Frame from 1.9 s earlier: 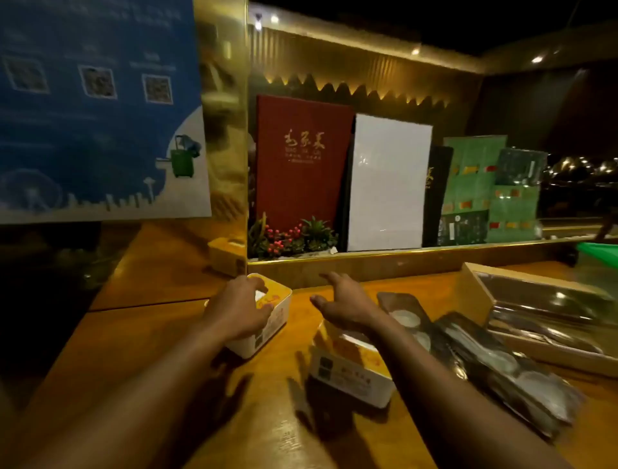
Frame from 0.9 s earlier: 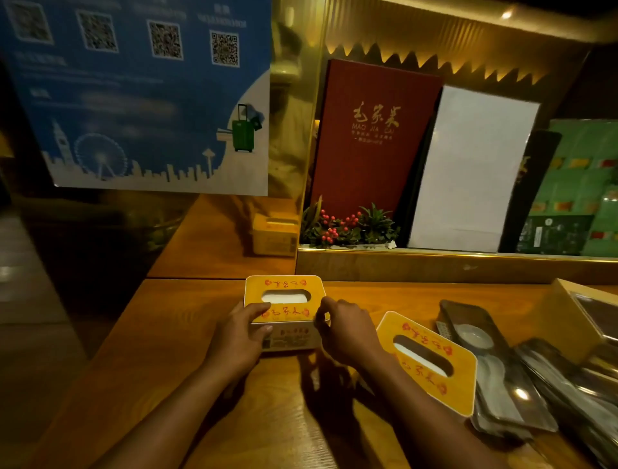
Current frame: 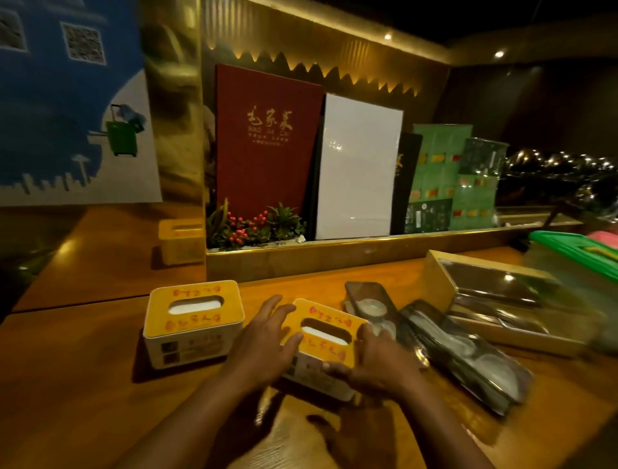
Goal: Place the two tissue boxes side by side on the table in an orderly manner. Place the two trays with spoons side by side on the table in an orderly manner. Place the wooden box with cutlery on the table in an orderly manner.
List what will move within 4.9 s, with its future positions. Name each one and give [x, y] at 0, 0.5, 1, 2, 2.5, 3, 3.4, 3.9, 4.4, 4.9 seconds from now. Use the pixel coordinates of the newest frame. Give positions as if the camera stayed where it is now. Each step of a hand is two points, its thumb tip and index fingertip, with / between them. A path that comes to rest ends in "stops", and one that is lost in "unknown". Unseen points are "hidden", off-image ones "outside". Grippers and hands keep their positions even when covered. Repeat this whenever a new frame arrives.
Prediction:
yellow-topped tissue box: [323, 346] [307, 336] [309, 335] [292, 337] stops
gray tray with white spoons: [377, 314] [377, 314] [377, 314] [365, 327] stops
gray tray with white spoons and dish: [464, 354] [464, 354] [464, 354] [464, 354] [454, 352] [445, 349] [434, 340] [433, 346] stops
wooden cutlery box with clear lid: [507, 302] [507, 302] [507, 302] [507, 302] [507, 302] [507, 302] [507, 302] [491, 301] [475, 301] [456, 290]
left hand: [302, 330]/[295, 300] [300, 357]/[288, 345] [302, 350]/[284, 317] [408, 386]/[380, 339] [463, 382]/[442, 337] [504, 386]/[458, 353] [470, 375]/[442, 342] [494, 300]/[473, 281] [501, 314]/[482, 294] [487, 305]/[483, 287]
right hand: [325, 366]/[355, 329] [337, 346]/[343, 335] [361, 352]/[353, 316] [398, 363]/[384, 323] [510, 387]/[487, 335] [495, 399]/[476, 352] [490, 385]/[468, 339] [576, 315]/[578, 295] [581, 311]/[572, 296] [546, 287]/[541, 273]

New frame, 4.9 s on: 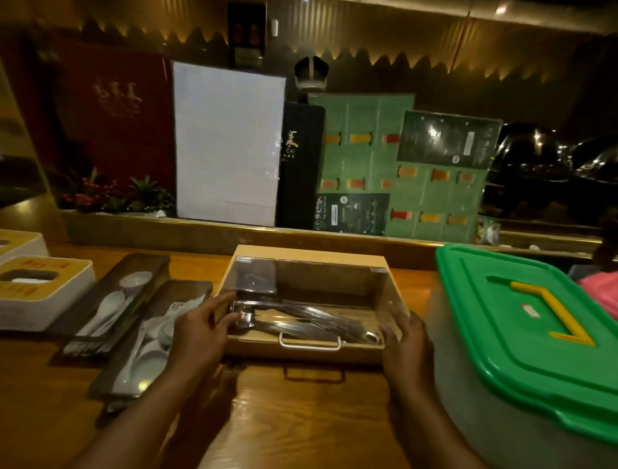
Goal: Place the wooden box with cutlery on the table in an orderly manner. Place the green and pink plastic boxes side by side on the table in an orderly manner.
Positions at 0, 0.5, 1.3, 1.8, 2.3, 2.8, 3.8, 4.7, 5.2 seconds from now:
wooden cutlery box with clear lid: [309, 303] [302, 301] [290, 300] stops
plastic box with green lid: [531, 348] [531, 348] [514, 353] [497, 326] [484, 310] stops
plastic box with pink lid: [603, 292] [603, 292] [603, 292] [603, 292] [603, 292] [607, 358] [576, 322] [544, 281] [565, 281]
left hand: [237, 316]/[236, 290] [256, 327]/[244, 287] [555, 439]/[495, 351] outside/[515, 324] [534, 352]/[467, 297] outside outside outside/[587, 260] outside/[590, 254]
right hand: [388, 323]/[394, 302] [373, 340]/[379, 302] outside [610, 372]/[601, 332] [586, 345]/[576, 305] outside outside outside outside

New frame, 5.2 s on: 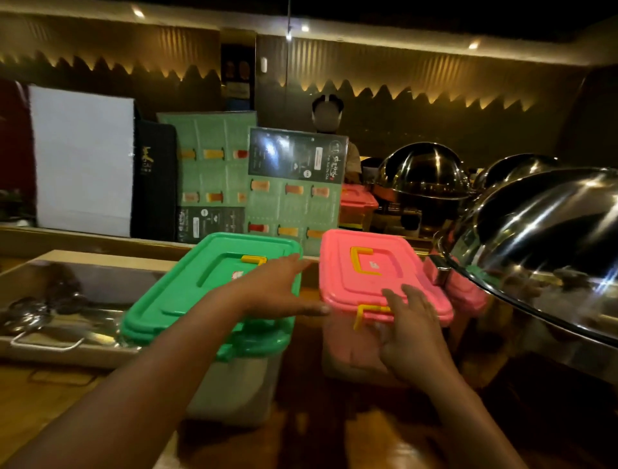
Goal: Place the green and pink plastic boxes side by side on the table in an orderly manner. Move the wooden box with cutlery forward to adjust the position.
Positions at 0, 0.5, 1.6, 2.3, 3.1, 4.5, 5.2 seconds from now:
wooden cutlery box with clear lid: [72, 308] [72, 308] [72, 308] [72, 308] [101, 308] [155, 294] [142, 293]
plastic box with green lid: [222, 319] [231, 315] [267, 291] [275, 293] [294, 295] stops
left hand: [329, 315]/[320, 259] [163, 371]/[182, 269] [213, 323]/[222, 249] [214, 321]/[223, 248] outside/[28, 275] [70, 297]/[95, 260] [39, 287]/[59, 268]
right hand: [373, 324]/[384, 289] [225, 342]/[274, 306] [273, 300]/[303, 287] [270, 299]/[301, 286] [116, 325]/[154, 305] [188, 323]/[199, 303] [120, 301]/[159, 289]

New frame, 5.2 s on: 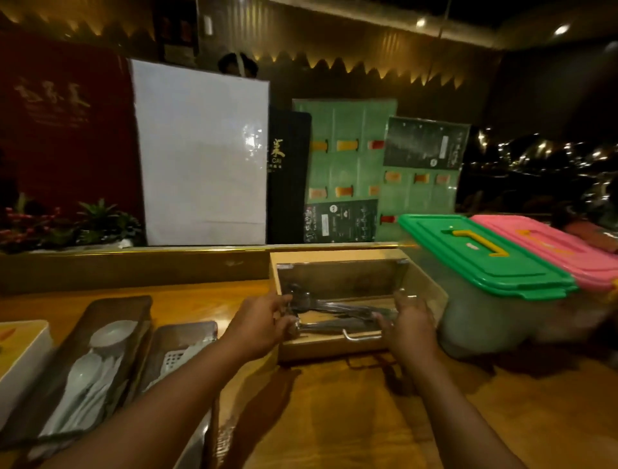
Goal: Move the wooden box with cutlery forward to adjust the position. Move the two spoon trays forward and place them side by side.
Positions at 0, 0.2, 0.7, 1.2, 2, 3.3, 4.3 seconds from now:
gray tray with white spoons: [89, 372] [89, 372] [89, 372] [89, 372] [89, 372] [89, 372] [122, 358]
gray tray with white spoons and dish: [176, 372] [176, 372] [176, 372] [176, 372] [186, 390] [250, 310] [252, 314]
left hand: [292, 316]/[291, 291] [290, 311]/[289, 290] [290, 304]/[289, 283] [289, 316]/[287, 283] [172, 405]/[171, 361] [247, 337]/[241, 298] [98, 368]/[105, 321]
right hand: [373, 314]/[396, 295] [373, 314]/[398, 292] [373, 306]/[395, 286] [368, 318]/[386, 295] outside/[199, 388] [246, 350]/[265, 316] [85, 422]/[116, 372]

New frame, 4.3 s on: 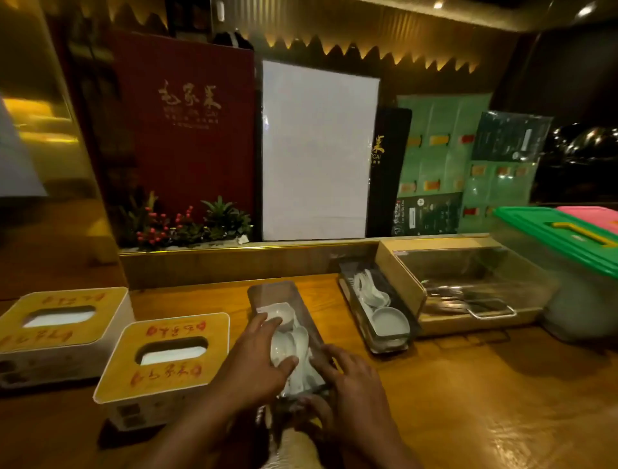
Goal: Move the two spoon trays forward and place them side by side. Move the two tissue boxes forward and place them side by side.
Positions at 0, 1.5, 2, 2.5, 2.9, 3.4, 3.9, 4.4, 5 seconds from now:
yellow-topped tissue box: [62, 333] [62, 333] [62, 333] [62, 333] [62, 333] [62, 333] [62, 333] [62, 333] [91, 329]
yellow-topped tissue box: [166, 367] [166, 367] [166, 367] [166, 367] [184, 364] [252, 304] [266, 285] stops
gray tray with white spoons: [288, 346] [331, 307] stops
left hand: [297, 355]/[283, 313] [323, 325]/[324, 293] [323, 319]/[329, 293] [300, 304]/[290, 279] [169, 333]/[166, 305] [215, 308]/[203, 288] [233, 286]/[231, 268] [202, 282]/[201, 266] [37, 330]/[22, 311]
right hand: [301, 403]/[307, 358] [343, 346]/[347, 316] [350, 342]/[346, 322] [288, 355]/[289, 325] [184, 393]/[204, 338] [258, 316]/[276, 290] [275, 295]/[292, 275] [230, 307]/[241, 281] [84, 336]/[118, 315]

